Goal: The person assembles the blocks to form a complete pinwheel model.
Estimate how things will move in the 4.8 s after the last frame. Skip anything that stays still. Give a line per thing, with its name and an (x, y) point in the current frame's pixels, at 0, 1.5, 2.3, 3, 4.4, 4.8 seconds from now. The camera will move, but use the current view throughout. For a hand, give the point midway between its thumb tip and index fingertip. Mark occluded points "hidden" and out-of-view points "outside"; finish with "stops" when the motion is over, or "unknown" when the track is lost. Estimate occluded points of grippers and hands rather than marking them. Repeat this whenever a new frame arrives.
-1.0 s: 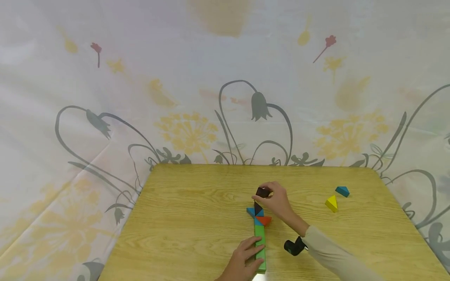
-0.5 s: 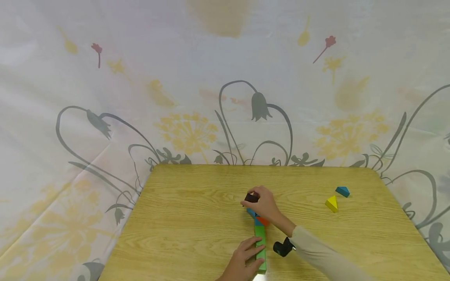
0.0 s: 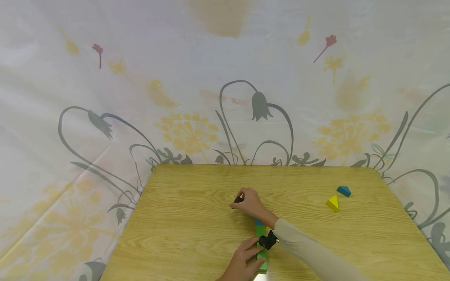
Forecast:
dark brown triangular block: (238, 201) (239, 209) (244, 213) stops
right hand: (235, 201) (236, 206) (243, 209) (246, 211) stops

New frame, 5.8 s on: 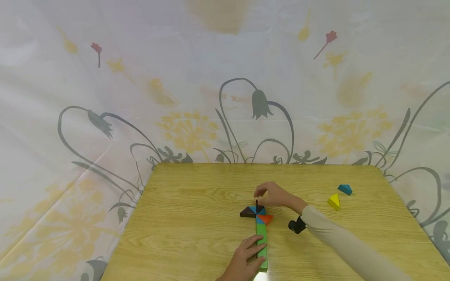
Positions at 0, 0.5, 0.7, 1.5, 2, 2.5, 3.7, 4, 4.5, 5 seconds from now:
right hand: (257, 200) (280, 191) (289, 188) (322, 178) (339, 179) (346, 183) (347, 189) (343, 189) (340, 187) (342, 191)

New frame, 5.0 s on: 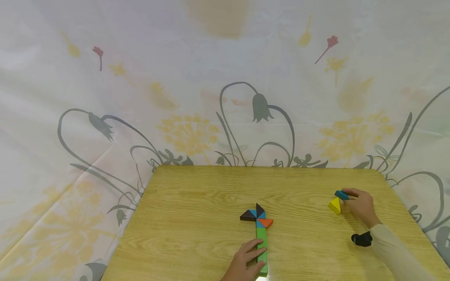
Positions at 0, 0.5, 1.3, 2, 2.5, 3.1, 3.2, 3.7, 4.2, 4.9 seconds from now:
blue triangular block: (342, 195) (343, 195) (332, 191) (310, 192) (298, 196) (286, 201) (283, 202) (268, 209) (259, 216) (246, 223)
right hand: (343, 195) (343, 196) (332, 192) (313, 192) (301, 196) (289, 201) (286, 203) (271, 209) (260, 215) (248, 223)

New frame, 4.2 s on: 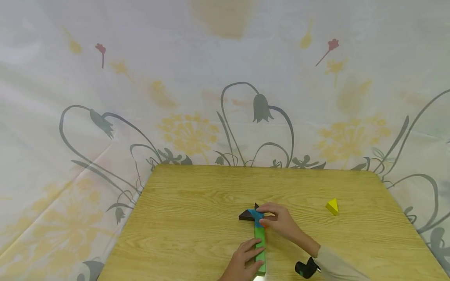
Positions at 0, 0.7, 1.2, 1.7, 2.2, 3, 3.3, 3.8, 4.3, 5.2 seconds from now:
blue triangular block: (258, 215) (245, 222) (242, 228) (242, 231) (244, 228) (249, 224) stops
right hand: (259, 214) (247, 222) (243, 228) (243, 226) (244, 221) (248, 213) (248, 213) (250, 212) (248, 212) (268, 199)

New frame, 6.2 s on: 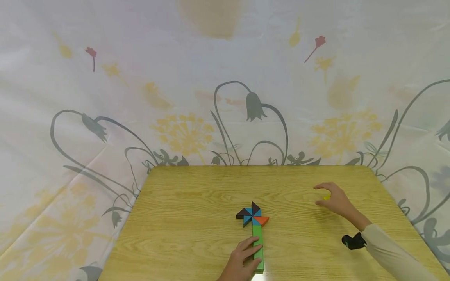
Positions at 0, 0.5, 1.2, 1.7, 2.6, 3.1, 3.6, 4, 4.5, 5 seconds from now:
yellow triangular block: (327, 197) (328, 201) (323, 205) (321, 204) (311, 204) (309, 202) (306, 204) (299, 203) (284, 204) (271, 208)
right hand: (315, 194) (325, 201) (326, 204) (321, 203) (311, 204) (309, 203) (307, 205) (299, 204) (285, 204) (272, 208)

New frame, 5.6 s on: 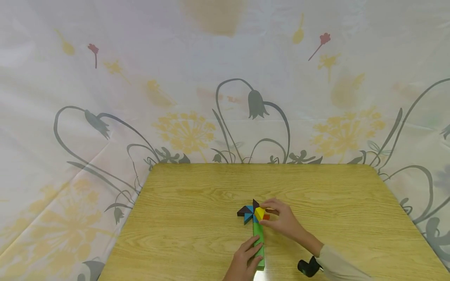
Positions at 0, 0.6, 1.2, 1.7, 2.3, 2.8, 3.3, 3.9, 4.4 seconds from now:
yellow triangular block: (260, 213) (252, 219) (248, 224) (245, 226) (244, 228) (242, 230) (243, 233) (245, 229) (249, 225)
right hand: (261, 213) (253, 218) (248, 224) (245, 227) (243, 230) (241, 233) (243, 231) (247, 219) (250, 212)

